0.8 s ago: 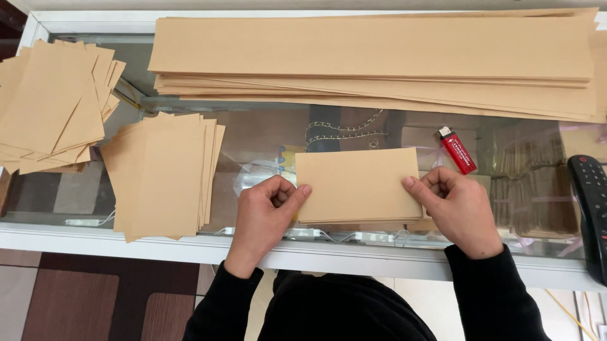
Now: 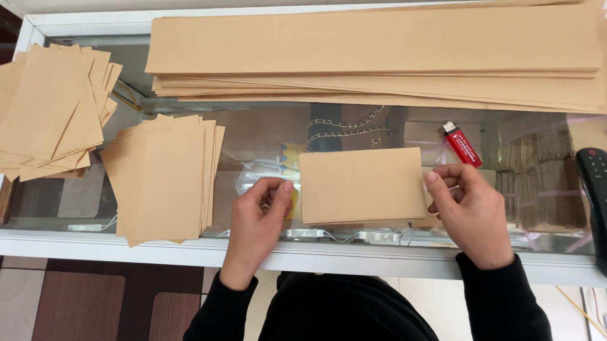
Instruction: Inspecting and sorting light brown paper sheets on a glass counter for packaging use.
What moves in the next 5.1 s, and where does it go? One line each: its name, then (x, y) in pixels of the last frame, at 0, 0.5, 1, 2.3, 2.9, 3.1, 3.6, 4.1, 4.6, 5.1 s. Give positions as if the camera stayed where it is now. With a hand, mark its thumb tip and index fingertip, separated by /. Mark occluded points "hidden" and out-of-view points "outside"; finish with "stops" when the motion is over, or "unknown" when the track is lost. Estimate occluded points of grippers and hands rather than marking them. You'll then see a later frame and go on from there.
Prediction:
light brown paper sheet: (170, 178) (170, 178) (166, 180) (253, 177) (364, 180) (362, 180) (361, 182) (361, 184) (345, 190) (345, 190)
left hand: (292, 186)/(291, 190) (274, 207)/(268, 175) (202, 222)/(160, 186) (200, 206)/(204, 223) (310, 190)/(292, 210) (311, 190)/(294, 209) (314, 192)/(291, 209) (313, 208)/(303, 184) (209, 212)/(192, 182) (196, 222)/(167, 184)
right hand: (427, 178)/(434, 181) (428, 180)/(437, 164) (233, 208)/(230, 179) (319, 161)/(313, 168) (422, 172)/(436, 194) (416, 174)/(433, 195) (411, 177)/(430, 196) (417, 189)/(419, 173) (356, 177)/(359, 151) (200, 211)/(199, 175)

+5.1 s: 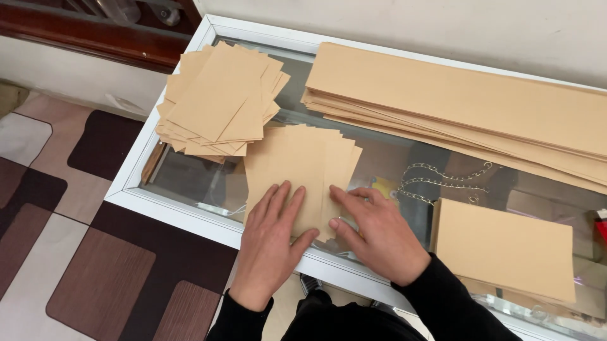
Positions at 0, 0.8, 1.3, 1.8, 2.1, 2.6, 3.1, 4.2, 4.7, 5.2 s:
light brown paper sheet: (295, 182) (342, 210) (426, 225) (509, 239) (503, 244) (498, 247) (506, 248) (518, 250) stops
light brown paper sheet: hidden (313, 176) (313, 176) (313, 176) (313, 176) (313, 176) (313, 176) (318, 185) (328, 194) (343, 211)
left hand: (318, 231)/(302, 188) (285, 216)/(298, 192) (362, 221)/(356, 236) (444, 230)/(422, 243) (439, 234)/(419, 245) (435, 237)/(414, 246) (434, 233)/(419, 226) (334, 241)/(319, 200) (341, 259)/(324, 209) (306, 219)/(312, 214)
right hand: (333, 223)/(333, 189) (378, 208)/(388, 171) (491, 228)/(486, 236) (560, 247)/(563, 266) (550, 251)/(557, 276) (540, 253)/(553, 279) (556, 262)/(551, 254) (357, 241)/(355, 209) (360, 220)/(353, 187) (404, 206)/(416, 168)

